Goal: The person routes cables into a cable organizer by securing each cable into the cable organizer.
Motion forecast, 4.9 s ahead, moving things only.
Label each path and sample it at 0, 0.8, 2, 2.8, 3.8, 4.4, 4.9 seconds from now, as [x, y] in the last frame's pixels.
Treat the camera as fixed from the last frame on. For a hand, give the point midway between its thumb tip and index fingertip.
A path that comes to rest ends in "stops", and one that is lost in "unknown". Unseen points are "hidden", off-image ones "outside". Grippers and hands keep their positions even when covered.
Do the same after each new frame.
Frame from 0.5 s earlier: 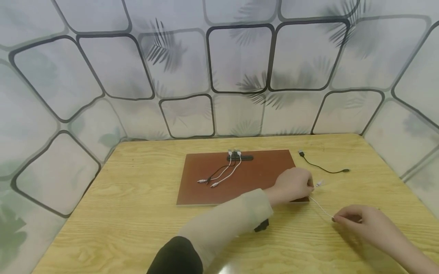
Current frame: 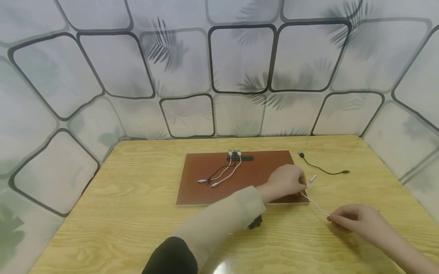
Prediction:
white USB cable: [313, 202] [307, 198] [301, 194] [293, 190] [278, 183] [271, 179] [265, 176]
left hand: [305, 188] [297, 185] [287, 181] [278, 177] [263, 172] [256, 169] [252, 166]
right hand: [329, 217] [323, 213] [314, 209] [305, 205] [291, 196] [283, 191] [276, 189]

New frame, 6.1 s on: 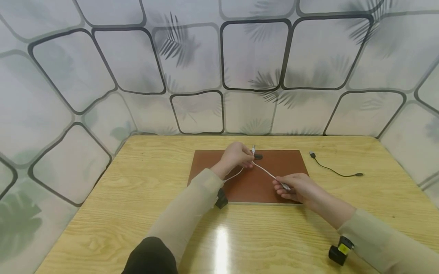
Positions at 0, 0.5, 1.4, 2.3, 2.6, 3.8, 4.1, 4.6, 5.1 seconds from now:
white USB cable: [265, 170] [264, 169] [264, 164] [267, 162] [268, 162] [264, 168] [263, 169] stops
right hand: [272, 181] [271, 179] [271, 172] [275, 170] [275, 170] [272, 181] stops

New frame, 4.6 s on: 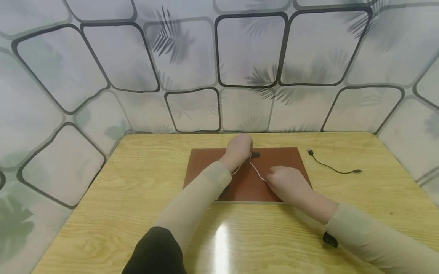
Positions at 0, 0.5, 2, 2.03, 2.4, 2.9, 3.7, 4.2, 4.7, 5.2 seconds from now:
left hand: [249, 154] [246, 155] [245, 154] [246, 154] [252, 157] [259, 162] [275, 165] [283, 167] [291, 169] [300, 173]
right hand: [269, 183] [270, 182] [278, 183] [279, 183] [285, 182] [293, 182] [303, 179] [310, 176] [319, 174] [328, 175]

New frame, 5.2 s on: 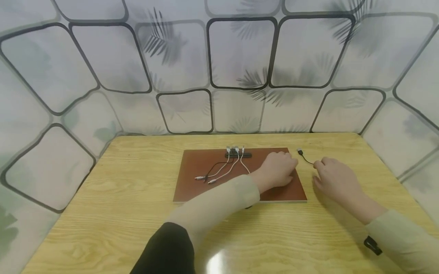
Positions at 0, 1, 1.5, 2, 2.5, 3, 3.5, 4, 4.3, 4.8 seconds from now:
black USB cable: [309, 162] [309, 162] [334, 167] [334, 165] [334, 171] [333, 170] [330, 166] [324, 166] [320, 167] [312, 172]
left hand: [290, 172] [304, 170] [303, 169] [306, 166] [307, 167] [304, 167] [301, 163] [295, 160] [294, 161] [290, 158]
right hand: [317, 174] [333, 174] [338, 173] [333, 172] [330, 177] [333, 178] [331, 179] [323, 178] [317, 179] [310, 181]

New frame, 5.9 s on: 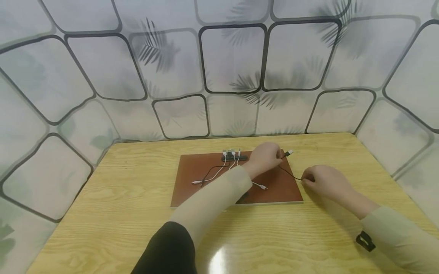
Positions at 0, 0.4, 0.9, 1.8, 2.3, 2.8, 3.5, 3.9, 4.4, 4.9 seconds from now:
black USB cable: [289, 173] [286, 172] [283, 172] [277, 170] [273, 168] [269, 168] [262, 167] [258, 167] stops
left hand: [280, 161] [275, 160] [272, 160] [265, 158] [260, 157] [255, 157] [247, 158] [243, 158] [239, 159] [239, 159]
right hand: [302, 182] [300, 181] [295, 181] [292, 179] [286, 176] [281, 176] [272, 176] [267, 175] stops

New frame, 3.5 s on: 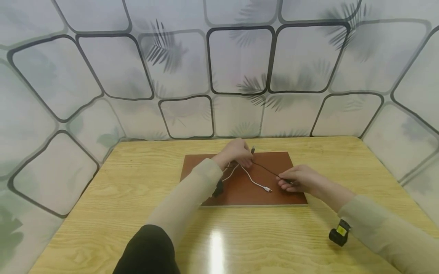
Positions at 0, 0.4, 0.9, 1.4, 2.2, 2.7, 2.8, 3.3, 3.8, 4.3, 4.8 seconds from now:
left hand: [251, 160] [247, 160] [244, 160] [244, 160] [242, 157] [242, 154] stops

